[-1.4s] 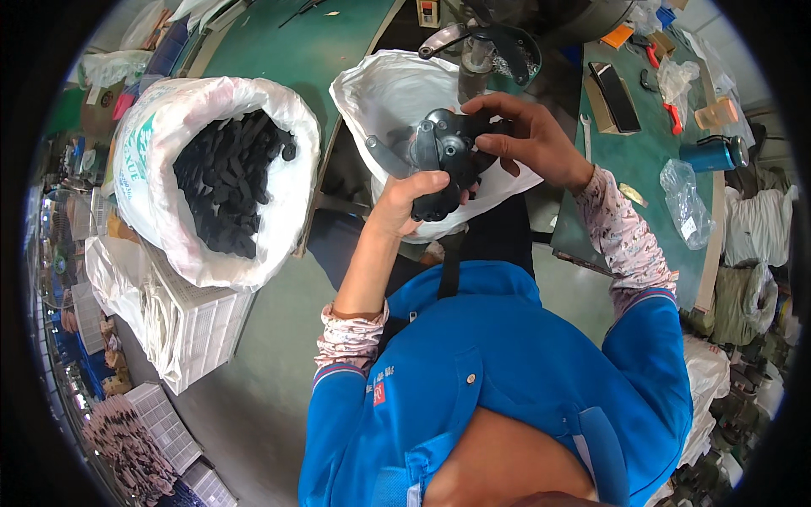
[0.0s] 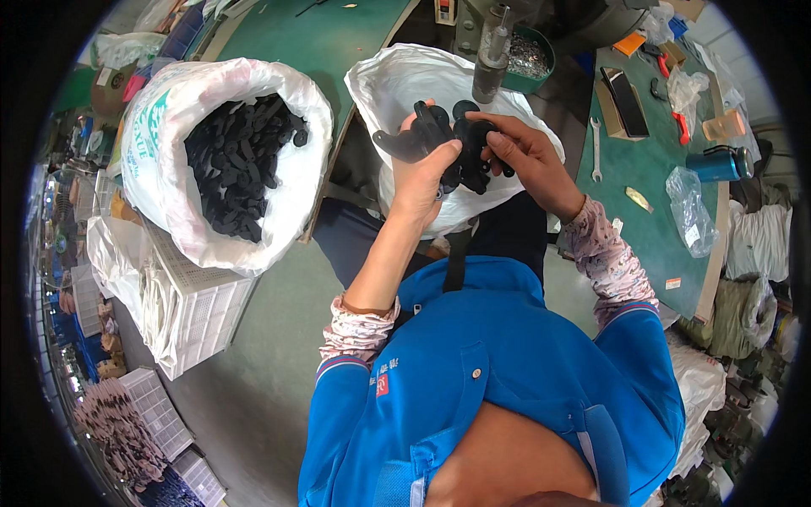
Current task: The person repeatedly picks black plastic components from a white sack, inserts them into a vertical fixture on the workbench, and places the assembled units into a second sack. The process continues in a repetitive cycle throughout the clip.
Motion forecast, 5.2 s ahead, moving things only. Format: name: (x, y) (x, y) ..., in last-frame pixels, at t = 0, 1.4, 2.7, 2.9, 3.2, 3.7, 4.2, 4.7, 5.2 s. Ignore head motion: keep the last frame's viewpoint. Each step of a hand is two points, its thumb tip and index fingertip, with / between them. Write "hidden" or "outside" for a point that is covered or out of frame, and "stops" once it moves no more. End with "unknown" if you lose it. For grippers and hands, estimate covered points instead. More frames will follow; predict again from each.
bunch of black plastic parts: (428, 142) (438, 142) (449, 156) (455, 160) (445, 152) (437, 150) (455, 152) (444, 153) (443, 147)
black plastic hinged part: (471, 133) (503, 34) hidden hidden hidden hidden hidden hidden hidden
black plastic hinged part: hidden hidden hidden (477, 134) (522, 44) (494, 33) hidden hidden hidden
black plastic hinged part: hidden hidden hidden hidden hidden hidden (515, 108) (524, 38) (491, 36)
left hand: (458, 147)/(434, 107) (440, 134)/(452, 105) (438, 124)/(463, 112) (441, 123)/(470, 117) (450, 143)/(461, 115) (456, 150)/(437, 104) (479, 152)/(466, 132) (445, 127)/(458, 115) (434, 117)/(456, 103)
right hand: (494, 138)/(472, 120) (519, 17)/(506, 14) (503, 188)/(483, 173) (511, 163)/(493, 141) (544, 49)/(534, 21) (515, 47)/(500, 40) (519, 106)/(498, 92) (539, 28)/(524, 14) (496, 102)/(492, 103)

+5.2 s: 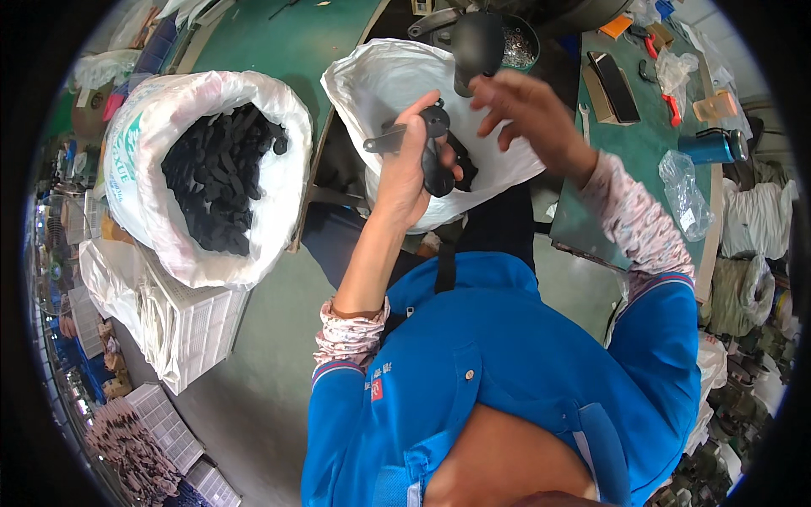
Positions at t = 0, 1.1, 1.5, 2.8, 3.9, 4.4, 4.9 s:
bunch of black plastic parts: (424, 146) (444, 162) (431, 140) hidden hidden hidden hidden
black plastic hinged part: hidden (480, 106) (474, 8) hidden hidden hidden hidden
black plastic hinged part: hidden hidden hidden (446, 175) (501, 152) (508, 183) (487, 187)
left hand: (413, 116)/(435, 98) (466, 152)/(460, 124) (436, 138)/(406, 94) (432, 134)/(451, 136) (310, 127)/(295, 117) (277, 92)/(240, 102) (270, 128)/(253, 106)
right hand: (477, 95)/(473, 96) (502, 102)/(484, 83) outside (512, 24)/(497, 4) (511, 168)/(507, 165) (520, 195)/(517, 195) (500, 198)/(496, 199)

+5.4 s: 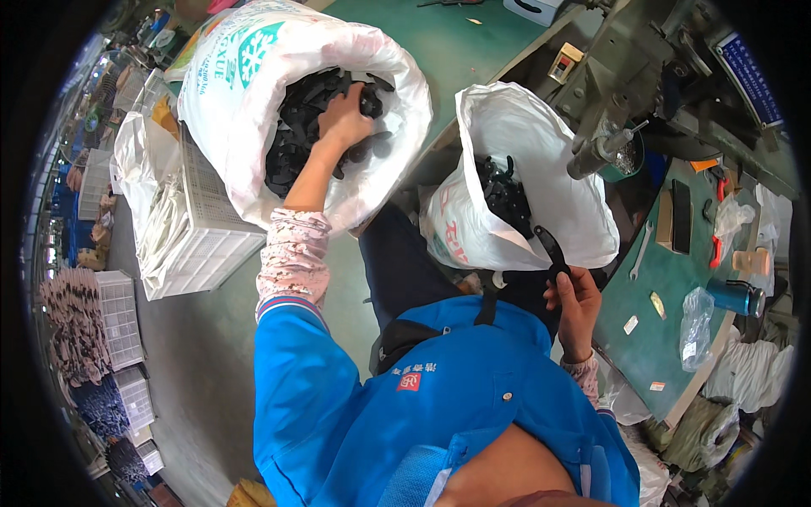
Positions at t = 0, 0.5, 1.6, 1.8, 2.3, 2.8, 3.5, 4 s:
bunch of black plastic parts: (365, 101) hidden (314, 135) (323, 146) (411, 152) (501, 159) (519, 159) (525, 158)
black plastic hinged part: (555, 260) (545, 265) (547, 275) (531, 258) (575, 218) (626, 168) (624, 127) hidden
left hand: (363, 116)/(357, 84) (285, 84)/(295, 82) (289, 128)/(303, 118) (300, 130)/(316, 122) (394, 135)/(413, 134) (490, 130)/(511, 140) (515, 138)/(523, 129) (536, 166)/(530, 140)
right hand: (562, 276)/(558, 272) (565, 272)/(565, 263) (558, 260)/(540, 249) (538, 255)/(526, 247) (457, 201)/(441, 165) (634, 183)/(637, 147) (573, 207)/(568, 183) (586, 252)/(574, 233)

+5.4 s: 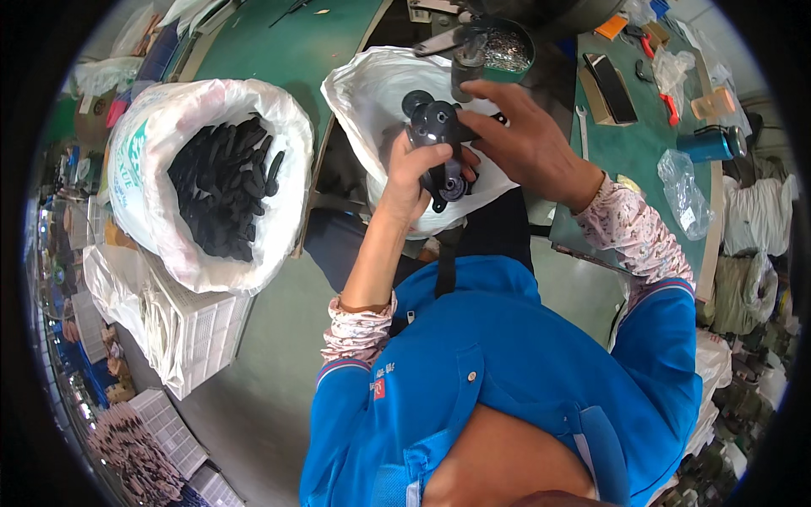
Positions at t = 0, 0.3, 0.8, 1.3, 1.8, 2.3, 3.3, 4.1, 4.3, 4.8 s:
bunch of black plastic parts: (437, 142) (448, 146) (472, 169) (446, 153) (442, 145) (423, 136) (430, 135) (449, 150) (445, 155) (440, 180)
black plastic hinged part: hidden hidden (482, 129) (499, 23) (478, 27) hidden hidden hidden hidden hidden
black plastic hinged part: hidden hidden hidden hidden hidden (500, 139) (471, 10) hidden hidden hidden
black plastic hinged part: hidden hidden hidden hidden hidden hidden hidden (468, 119) (479, 99) (478, 32)
left hand: (443, 146)/(456, 126) (455, 156)/(467, 133) (489, 187)/(493, 154) (458, 152)/(466, 127) (456, 141)/(449, 120) (430, 126)/(409, 100) (439, 127)/(421, 110) (470, 146)/(462, 126) (457, 136)/(454, 111) (443, 145)/(464, 123)
right hand: (490, 140)/(472, 114) (505, 155)/(498, 137) (500, 117)/(476, 99) outside (492, 71)/(478, 62) (500, 128)/(485, 121) outside (486, 117)/(469, 96) (504, 92)/(485, 68) (492, 7)/(479, 15)

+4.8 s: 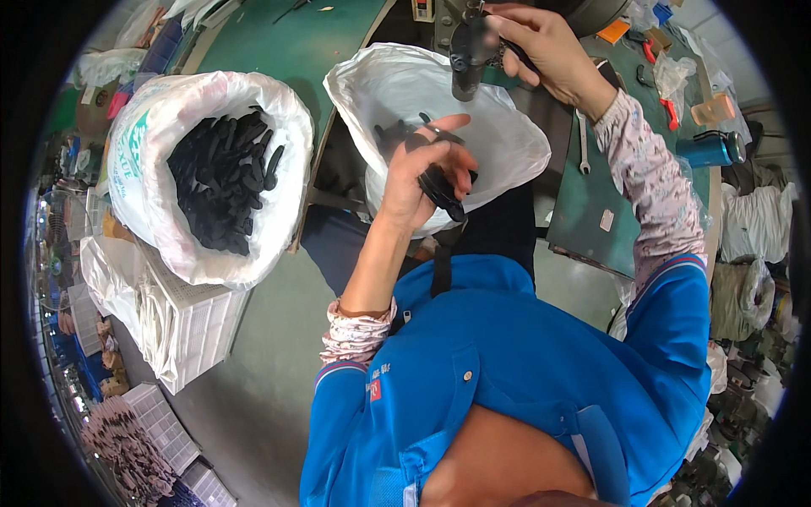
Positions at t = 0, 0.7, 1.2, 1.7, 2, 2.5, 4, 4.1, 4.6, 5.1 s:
bunch of black plastic parts: (438, 177) (443, 181) (453, 184) hidden hidden hidden hidden hidden hidden hidden
black plastic hinged part: hidden (472, 134) (468, 141) (475, 26) (484, 31) hidden hidden hidden hidden hidden
black plastic hinged part: hidden hidden hidden (444, 178) (432, 172) (469, 185) (469, 190) (469, 190) (470, 193) (466, 198)
left hand: (442, 142)/(463, 122) (440, 131)/(476, 127) (429, 119)/(482, 132) (435, 124)/(457, 124) (410, 117)/(426, 111) (362, 136)/(361, 123) (272, 170)/(233, 152) (274, 169)/(235, 150) (270, 177)/(249, 148) (262, 172)/(238, 149)
right hand: (494, 7)/(481, 15) (485, 141)/(467, 134) (488, 131)/(473, 129) outside/(482, 7) (501, 119)/(484, 107) (478, 198)/(481, 183) (483, 208)/(487, 195) (484, 208)/(487, 195) (483, 209)/(486, 198) (482, 214)/(486, 202)

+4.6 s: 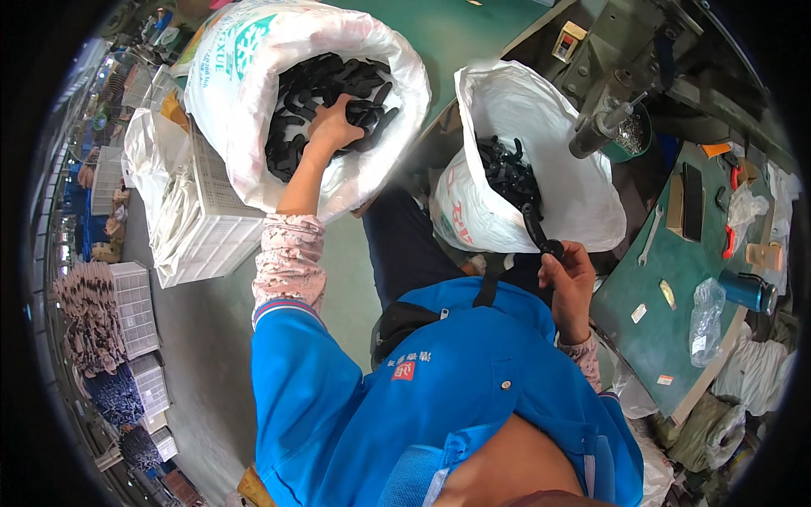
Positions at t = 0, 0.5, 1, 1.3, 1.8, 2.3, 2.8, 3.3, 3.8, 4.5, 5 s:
bunch of black plastic parts: (355, 117) (344, 114) (313, 123) (326, 124) (483, 122) (497, 140) (517, 158) (517, 163) (531, 195) (533, 208) (513, 157)
black plastic hinged part: (542, 238) (538, 241) (531, 256) (541, 253) (509, 201) (576, 197) (590, 189) (628, 86) (611, 82) hidden hidden
black plastic hinged part: hidden hidden hidden hidden hidden hidden hidden hidden hidden (590, 196) (630, 109)
left hand: (357, 133)/(348, 97) (352, 125)/(338, 93) (296, 108)/(297, 98) (316, 117)/(327, 97) (502, 154)/(501, 127) (510, 162)/(520, 141) (521, 181)/(537, 156) (511, 193)/(536, 163) (521, 229)/(553, 186) (490, 221)/(554, 183) (505, 168)/(530, 133)
right hand: (547, 258)/(553, 249) (545, 261)/(552, 252) (546, 257)/(552, 246) (545, 253)/(541, 237) (501, 207)/(518, 164) (575, 221)/(578, 194) (609, 198)/(603, 168) (649, 83)/(638, 85) (589, 199)/(589, 165) (611, 183)/(581, 163) (662, 95)/(649, 93)

